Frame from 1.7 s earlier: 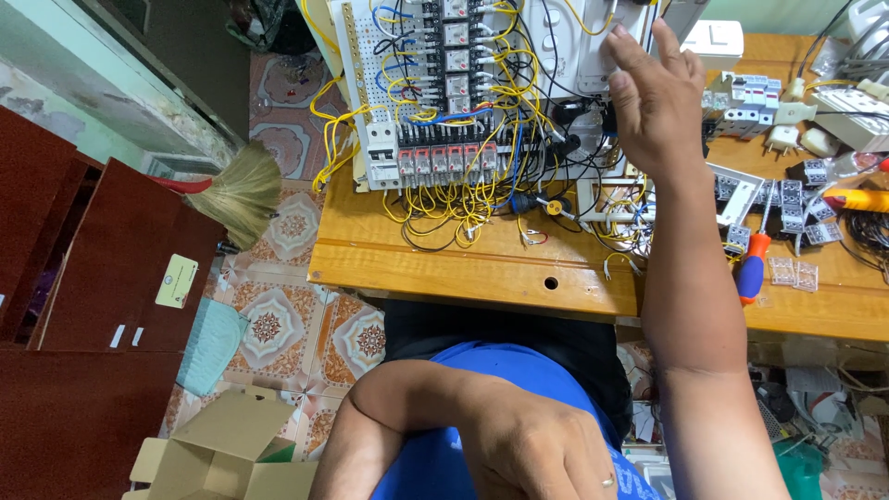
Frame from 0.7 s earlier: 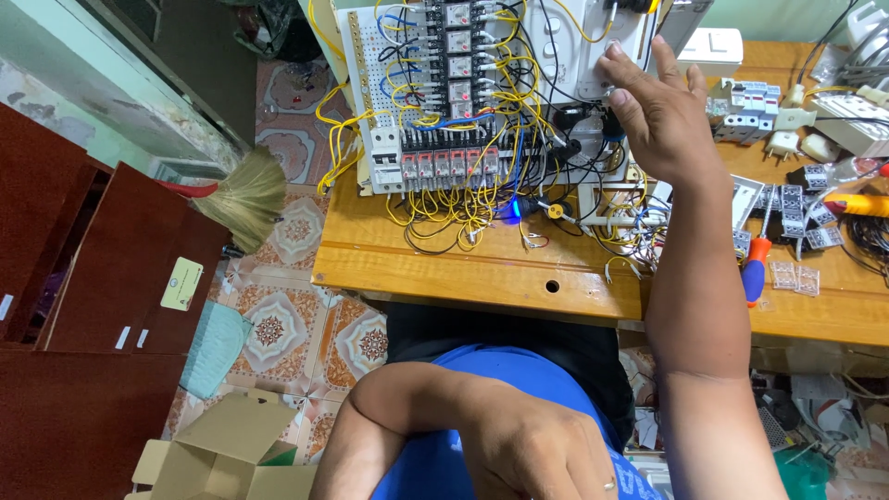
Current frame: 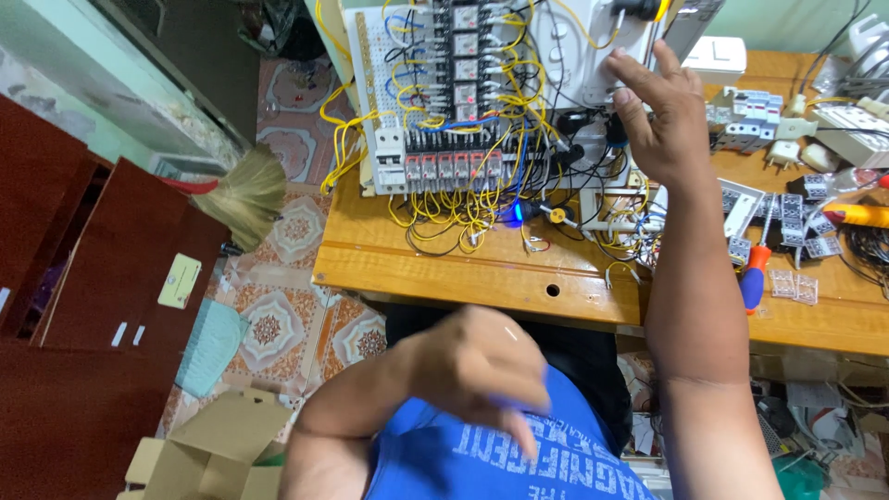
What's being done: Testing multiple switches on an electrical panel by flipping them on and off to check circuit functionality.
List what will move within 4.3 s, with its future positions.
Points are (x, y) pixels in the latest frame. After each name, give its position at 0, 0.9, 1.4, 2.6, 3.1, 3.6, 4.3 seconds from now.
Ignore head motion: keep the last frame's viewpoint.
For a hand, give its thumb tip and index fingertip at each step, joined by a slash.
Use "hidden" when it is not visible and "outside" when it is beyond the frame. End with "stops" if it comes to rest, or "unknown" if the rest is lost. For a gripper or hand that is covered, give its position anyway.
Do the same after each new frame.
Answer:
left hand: (531, 457)/(535, 411) (451, 266)/(438, 266) stops
right hand: (617, 94)/(610, 61) (627, 42)/(650, 66) (608, 60)/(647, 72) (609, 73)/(645, 75) (610, 67)/(644, 74) (611, 76)/(640, 74) (612, 73)/(641, 78)

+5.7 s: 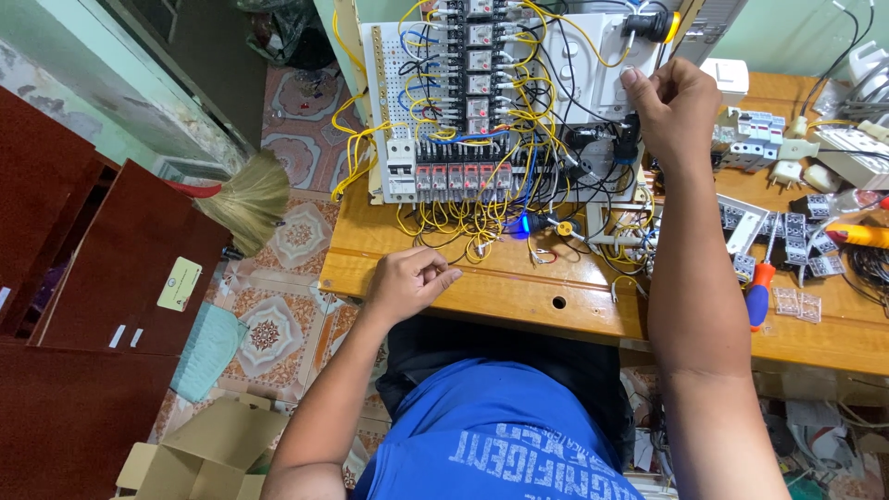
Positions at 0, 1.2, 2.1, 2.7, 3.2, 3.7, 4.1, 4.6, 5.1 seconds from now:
right hand: (627, 69)/(653, 98) (628, 53)/(652, 98) (629, 54)/(652, 96) (632, 51)/(649, 94) (632, 51)/(643, 96) (632, 50)/(644, 95) (633, 50)/(643, 92) (633, 52)/(644, 94) (619, 59)/(650, 94)

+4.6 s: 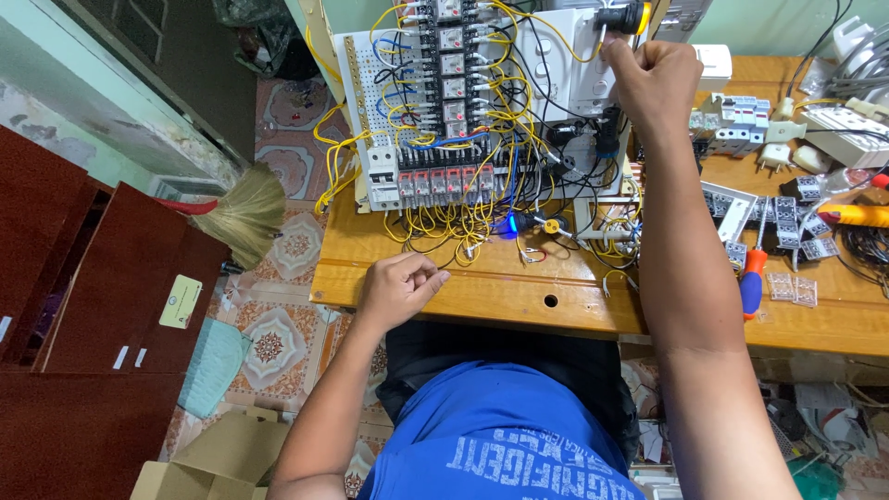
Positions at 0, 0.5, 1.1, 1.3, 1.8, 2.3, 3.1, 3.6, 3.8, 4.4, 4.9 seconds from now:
right hand: (609, 44)/(622, 86) (595, 52)/(629, 85) (599, 65)/(604, 74) (536, 111)/(540, 73) (527, 116)/(535, 71) (525, 121)/(536, 74) (524, 120)/(536, 72) (537, 123)/(538, 90) (536, 128)/(537, 95) (536, 130)/(538, 93) (580, 89)/(578, 92)

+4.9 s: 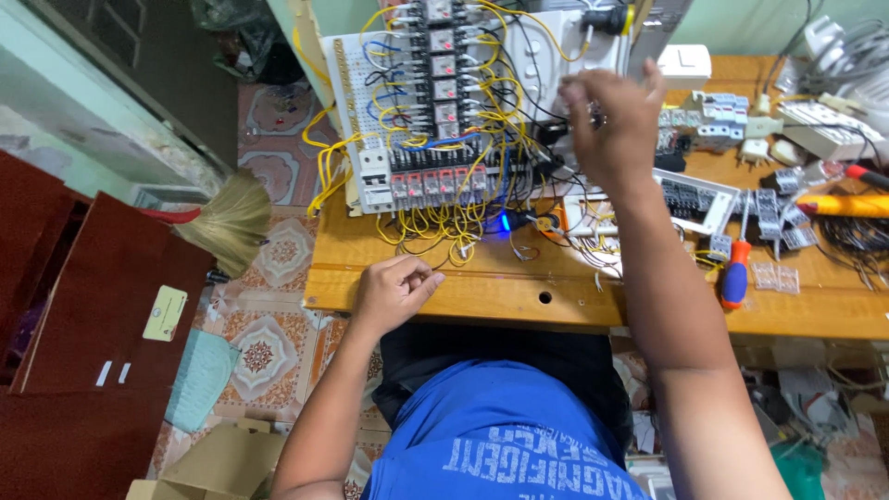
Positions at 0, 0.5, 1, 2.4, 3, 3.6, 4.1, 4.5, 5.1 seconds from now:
yellow indicator lamp: (545, 222) (545, 222) (545, 222) (545, 222) (545, 222) (540, 219) (565, 204) (576, 194) (541, 221)
left hand: (441, 276)/(427, 280) (440, 276)/(426, 281) (438, 275)/(426, 280) (529, 255)/(526, 233) (506, 261)/(504, 250) (508, 262)/(503, 258) stops
right hand: (567, 88)/(565, 91) (751, 40)/(718, 53) (598, 150)/(603, 145) (606, 155)/(621, 164) (574, 240)/(574, 212) (563, 230)/(564, 223) (579, 207)/(576, 211) (595, 199)/(593, 203) (561, 225)/(565, 217)

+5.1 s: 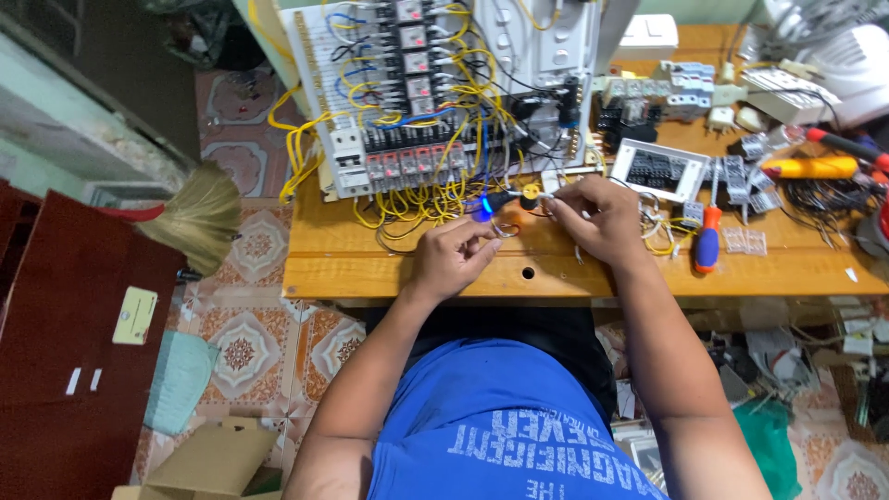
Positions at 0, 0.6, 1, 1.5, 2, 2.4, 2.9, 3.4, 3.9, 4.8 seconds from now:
right hand: (549, 199)/(552, 192) (549, 117)/(547, 100) (505, 70)/outside (499, 89)/(516, 13) (484, 100)/(503, 31) (472, 84)/(503, 2) (471, 94)/(502, 17) (609, 14)/outside (597, 34)/(594, 13) (570, 72)/(557, 37)

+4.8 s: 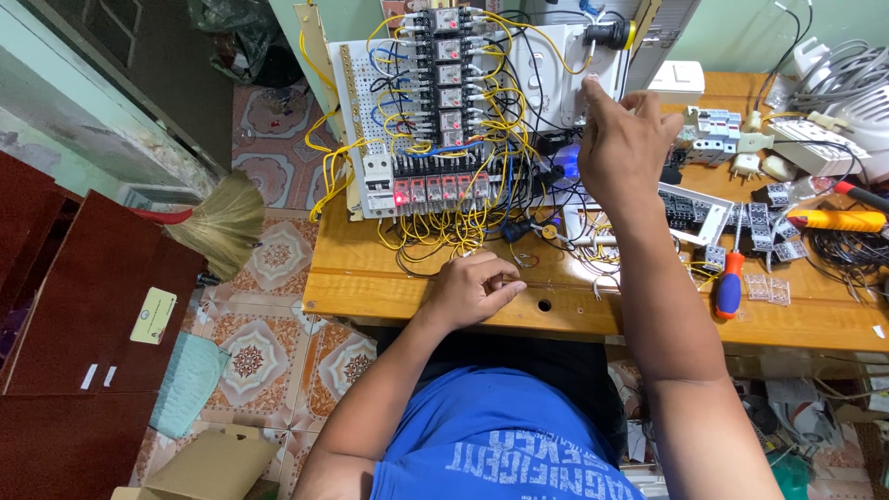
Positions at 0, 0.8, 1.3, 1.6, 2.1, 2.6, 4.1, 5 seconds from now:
right hand: (597, 115)/(585, 81) (595, 111)/(586, 80) (595, 108)/(587, 79) (595, 108)/(588, 78) (638, 74)/(630, 58) (728, 68)/(720, 55) (594, 73)/(619, 94) (568, 59)/(612, 86)

